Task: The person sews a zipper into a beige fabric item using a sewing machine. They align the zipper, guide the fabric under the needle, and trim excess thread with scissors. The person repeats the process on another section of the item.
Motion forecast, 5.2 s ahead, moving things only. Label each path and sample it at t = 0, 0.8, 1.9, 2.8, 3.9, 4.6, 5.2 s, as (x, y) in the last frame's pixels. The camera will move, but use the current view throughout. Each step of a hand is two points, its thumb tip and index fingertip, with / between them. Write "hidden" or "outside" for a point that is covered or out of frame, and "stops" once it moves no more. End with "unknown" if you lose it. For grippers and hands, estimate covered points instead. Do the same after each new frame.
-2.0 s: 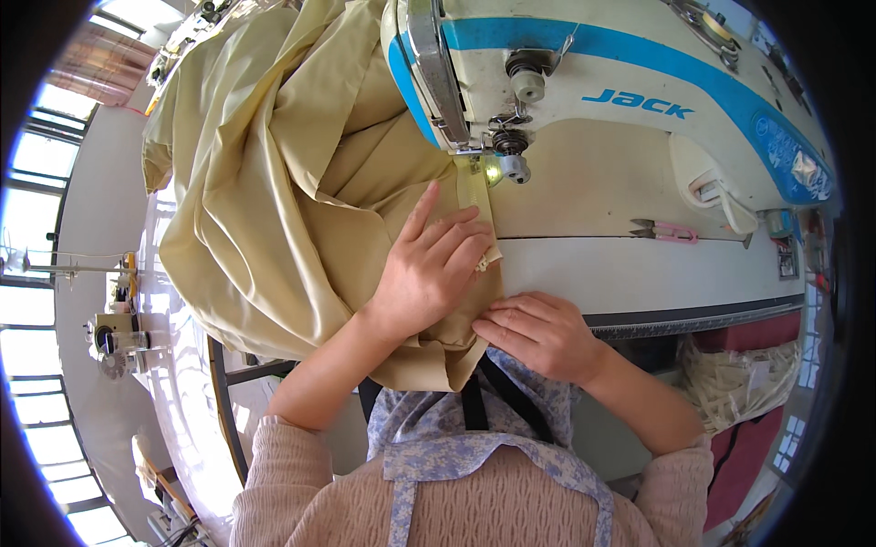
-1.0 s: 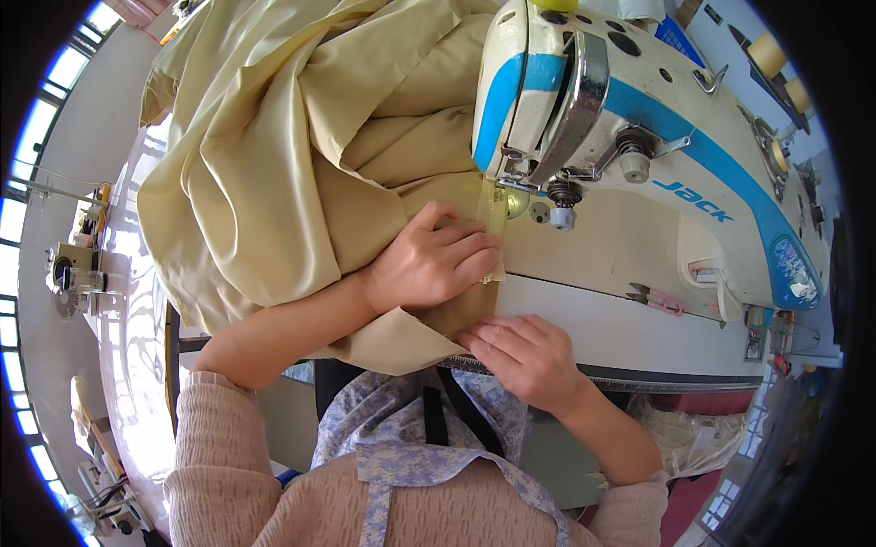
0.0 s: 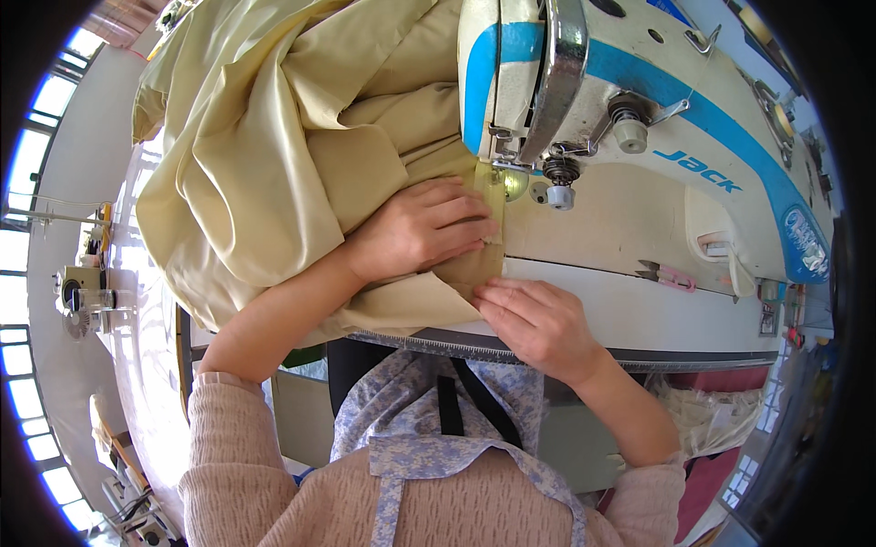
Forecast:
beige fabric garment: (301, 164) (302, 138) (302, 128) (277, 173) (276, 156) (283, 209) (282, 225)
beige zipper: (491, 205) (494, 200) (494, 197) (409, 223) (416, 249) (455, 239) (453, 252)
orange and white marking pen: hidden hidden hidden hidden (724, 277) (718, 325) (525, 300)
left hand: (471, 246)/(488, 228) (476, 200)/(486, 188) (468, 175)/(488, 165) (326, 145)/(318, 120) (414, 138)/(426, 119) (441, 231)/(447, 181) (440, 308)/(452, 244)
right hand: (493, 318)/(484, 302) (500, 266)/(496, 258) (503, 242)/(497, 232) (410, 387)/(381, 363) (723, 302)/(727, 278) (721, 309)/(720, 296) (528, 281)/(497, 289)

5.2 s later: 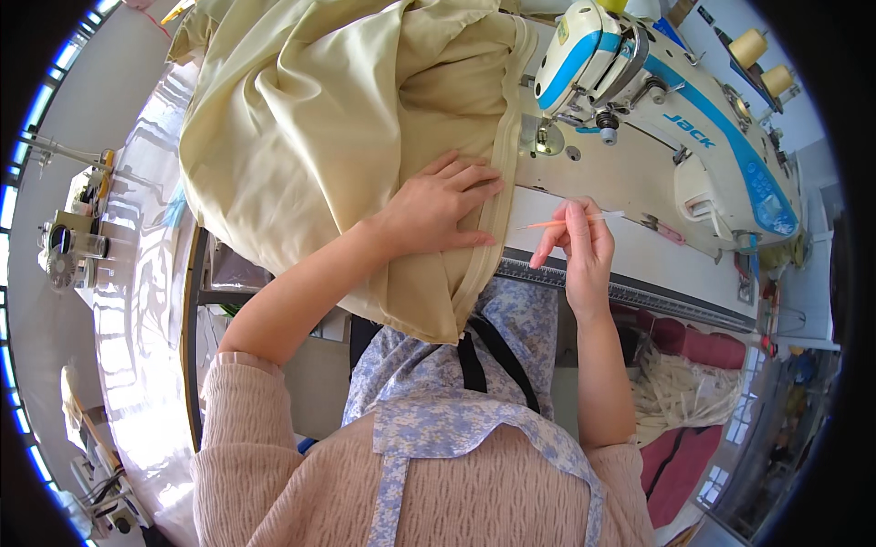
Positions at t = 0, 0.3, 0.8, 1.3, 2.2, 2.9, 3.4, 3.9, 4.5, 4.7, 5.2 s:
beige fabric garment: (349, 150) (347, 154) (348, 156) (348, 152) (353, 153) (350, 159) (347, 134) (335, 123) (333, 127) (340, 139) (335, 162)
beige zipper: (504, 191) (502, 178) (504, 167) (505, 176) (504, 195) (504, 188) (483, 218) (455, 211) (468, 208) (469, 226) (477, 225)
orange and white marking pen: (572, 220) (542, 200) (530, 202) (554, 200) (541, 188) (528, 192) (508, 265) hidden hidden hidden (549, 216)
left hand: (488, 239)/(503, 185) (485, 248)/(497, 184) (488, 250)/(502, 183) (482, 238)/(500, 182) (463, 244)/(488, 219) (459, 247)/(492, 217) (427, 249)/(454, 226) (449, 114)/(446, 110) (490, 107)/(484, 96) (474, 212)/(483, 173) (467, 243)/(487, 173)
right hand: (576, 203)/(549, 213) (514, 193)/(503, 209) (495, 199)/(493, 218) (536, 190)/(520, 204) (513, 190)/(509, 195) (505, 194)/(503, 196) (509, 264)/(496, 232) (410, 343)/(397, 326) (428, 339)/(415, 319) (429, 335)/(420, 315) (540, 206)/(513, 222)

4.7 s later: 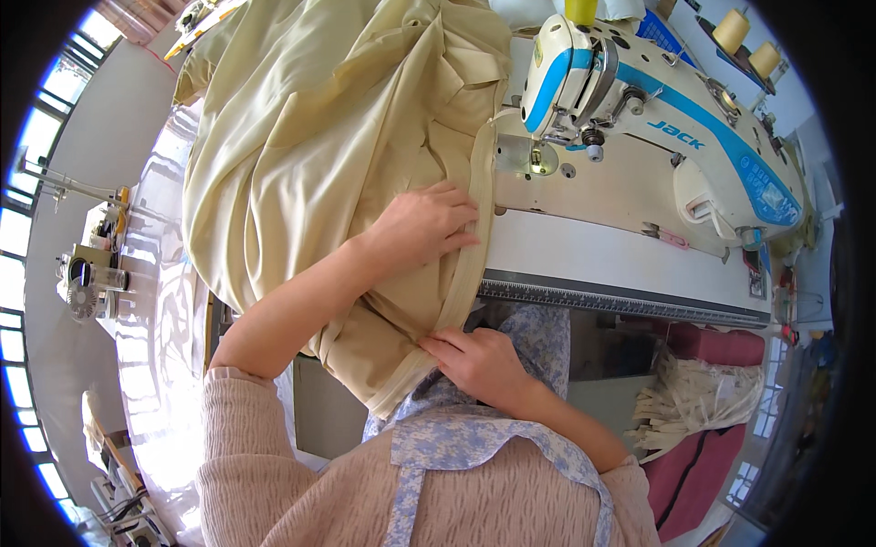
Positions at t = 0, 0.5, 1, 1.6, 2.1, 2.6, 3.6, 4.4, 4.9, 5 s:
beige fabric garment: (342, 178) (340, 200) (340, 205) (340, 212) (336, 185) (333, 187) (336, 189) (336, 160) (329, 139) (325, 141)
beige zipper: (471, 253) (479, 251) (479, 258) (478, 266) (468, 239) (469, 229) (474, 229) (469, 213) (437, 229) (434, 230)
orange and white marking pen: hidden (537, 238) (502, 223) (501, 222) (551, 215) (469, 124) (486, 140) (573, 211) (719, 262) (715, 261)
left hand: (475, 238)/(482, 199) (470, 269)/(484, 200) unknown
right hand: (439, 359)/(429, 340) (535, 229)/(511, 246) (483, 228)/(481, 235) (486, 227)/(484, 233) (542, 206)/(525, 214) (468, 138)/(473, 150) (476, 146)/(474, 153) (565, 208)/(550, 199) (719, 244)/(706, 252) (716, 242)/(704, 248)

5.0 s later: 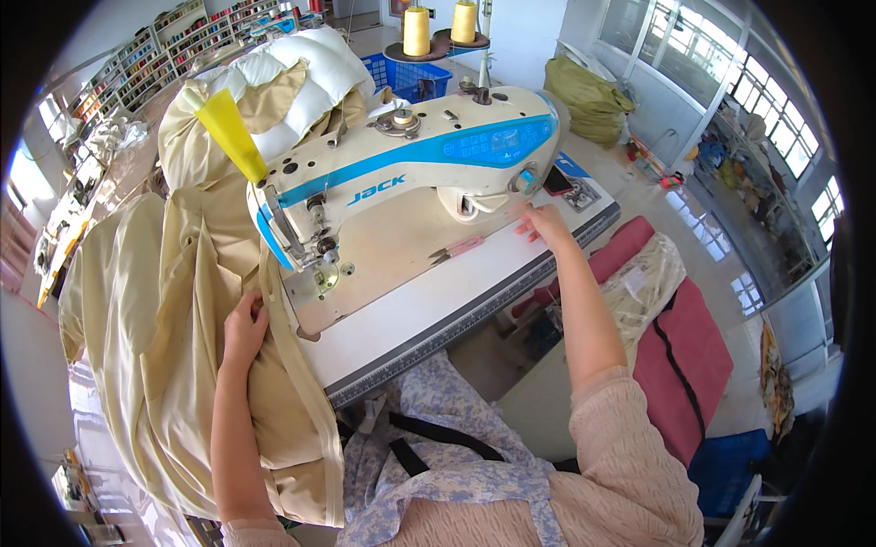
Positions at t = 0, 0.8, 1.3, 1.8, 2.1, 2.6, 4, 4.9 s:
beige fabric garment: (185, 356) (205, 362) (190, 348) (193, 335) (184, 349) (182, 342) (177, 352) (171, 440)
beige zipper: (298, 376) (323, 348) (308, 365) (298, 374) (306, 365) (312, 346) (279, 325) (267, 518)
left hand: (263, 307)/(261, 294) (287, 302)/(283, 292) (272, 301)/(271, 298) (265, 304)/(264, 300) (272, 302)/(271, 299) (280, 297)/(276, 294) (284, 359)/(290, 358) (243, 508)/(251, 498)
right hand: (521, 204)/(516, 217) (339, 316)/(333, 310) (493, 266)/(495, 259) (524, 219)/(528, 212) (527, 216)/(532, 209) (544, 204)/(546, 203) (242, 263)/(260, 277) (224, 500)/(216, 479)

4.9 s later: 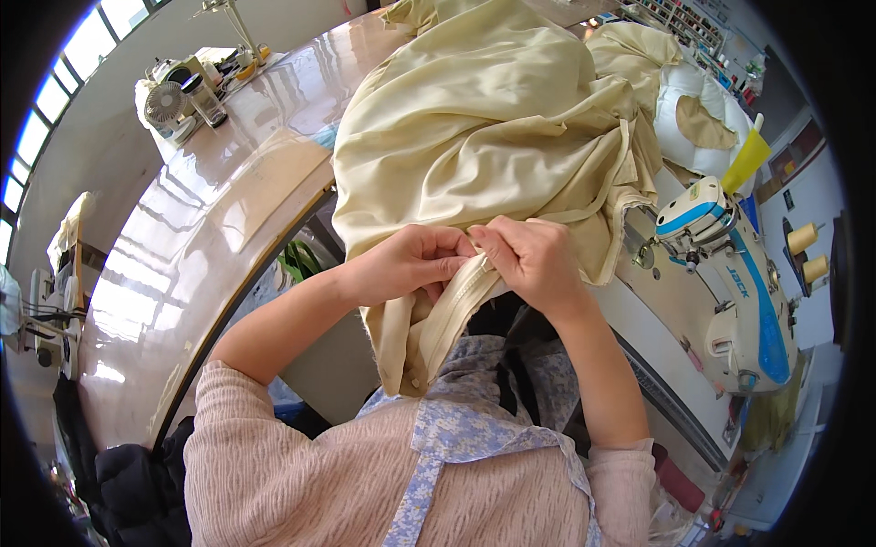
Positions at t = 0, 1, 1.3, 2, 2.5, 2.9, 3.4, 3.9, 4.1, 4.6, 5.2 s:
beige fabric garment: (479, 157) (519, 161) (512, 161) (449, 163) (386, 106) (361, 101) (475, 154) (482, 166) (445, 162) (382, 124) (440, 175)
beige zipper: (461, 294) (581, 277) (560, 284) (466, 325) (437, 320) (503, 327) (536, 310) (539, 317) (541, 320) (548, 341) (556, 366)
left hand: (461, 263)/(470, 268) (451, 273)/(461, 257) (461, 264)/(444, 237) (300, 156)/(293, 114) (527, 77)/(527, 37) (466, 84)/(457, 80) (388, 159)/(370, 156) (603, 247)/(622, 202) (522, 168)/(516, 153) outside (599, 179)/(606, 179)
right hand: (472, 241)/(479, 224) (589, 263)/(576, 238) (559, 242)/(571, 236) (601, 171)/(603, 170) (444, 305)/(427, 299) (547, 330)/(525, 323) (597, 273)/(574, 258) (558, 269)/(558, 263) (574, 276)/(557, 273) (500, 167)/(503, 138) (543, 367)/(530, 351)

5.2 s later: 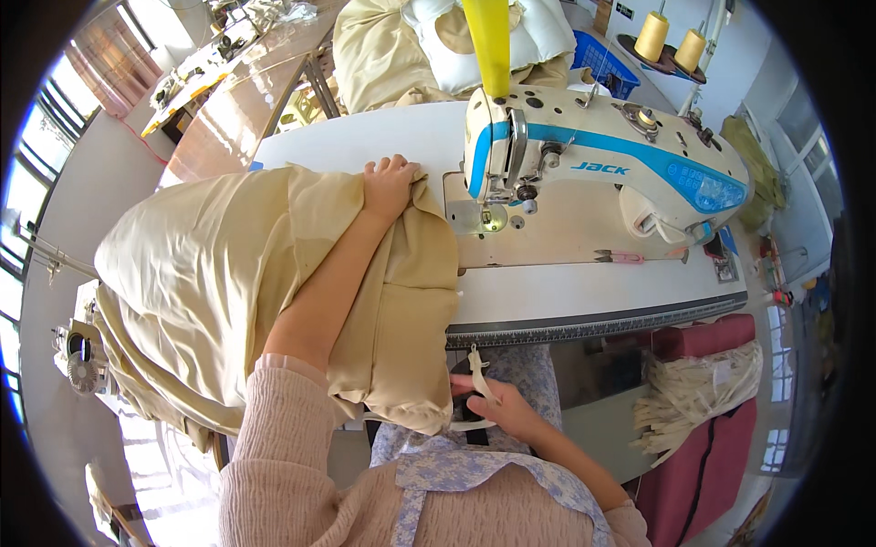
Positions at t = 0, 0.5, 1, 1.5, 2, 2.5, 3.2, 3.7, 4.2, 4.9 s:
beige fabric garment: (281, 294) (296, 309) (319, 287) (316, 292) (310, 316) (300, 320) (300, 279) (305, 290) (314, 294) (311, 302)
beige zipper: (478, 387) (456, 379) (459, 421) (456, 422) (445, 419) (520, 385) (436, 407) (477, 405) (511, 385) (493, 343)
left hand: (408, 175)/(415, 168) (434, 260)/(443, 230) (462, 204)/(457, 181) (460, 190)/(460, 167) (395, 223)/(407, 215) (175, 411)/(182, 413) (233, 146)/(232, 105) (423, 292)/(426, 255) (453, 302)/(461, 271) (489, 339)/(508, 336)
right hand: (460, 404)/(447, 389) (430, 385)/(423, 381) (470, 377)/(468, 388) (482, 375)/(472, 379) (474, 404)/(476, 387) (484, 382)/(478, 390) (410, 415)/(402, 412) (454, 410)/(445, 405) (491, 387)/(483, 384) (504, 367)/(486, 364)

